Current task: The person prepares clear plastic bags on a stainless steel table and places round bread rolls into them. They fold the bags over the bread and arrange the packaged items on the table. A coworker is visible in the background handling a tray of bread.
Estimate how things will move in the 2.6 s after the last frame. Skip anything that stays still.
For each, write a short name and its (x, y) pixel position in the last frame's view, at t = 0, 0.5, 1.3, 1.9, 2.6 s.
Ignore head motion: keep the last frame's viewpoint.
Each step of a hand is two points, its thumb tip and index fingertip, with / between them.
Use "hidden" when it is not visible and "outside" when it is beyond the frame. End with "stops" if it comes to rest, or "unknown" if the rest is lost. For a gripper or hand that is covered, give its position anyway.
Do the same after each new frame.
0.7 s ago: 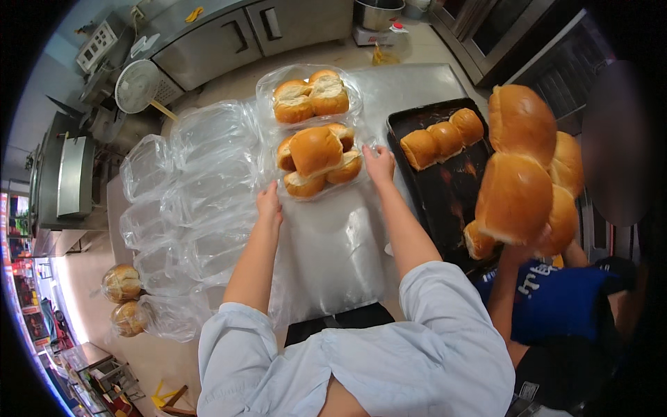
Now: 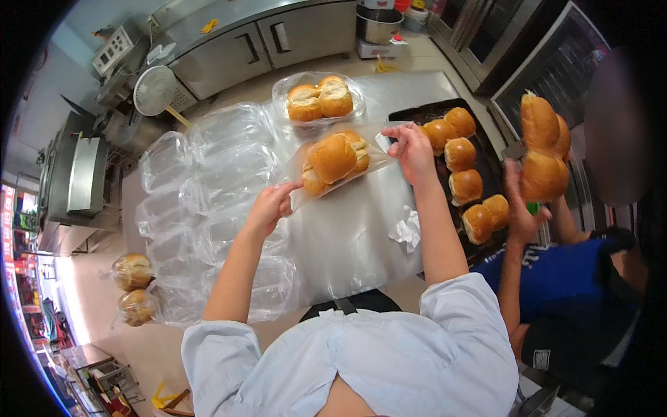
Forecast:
clear plastic bag of bread rolls: (335, 163) (346, 304) (353, 299) (359, 294) (359, 289)
left hand: (290, 183)/(303, 189) (302, 279)/(312, 280) (315, 353)/(298, 324) (332, 316)/(339, 308) (327, 281)/(332, 293)
right hand: (401, 129)/(398, 128) (444, 263)/(439, 260) (395, 324)/(392, 326) (383, 317)/(384, 305) (389, 279)/(391, 275)

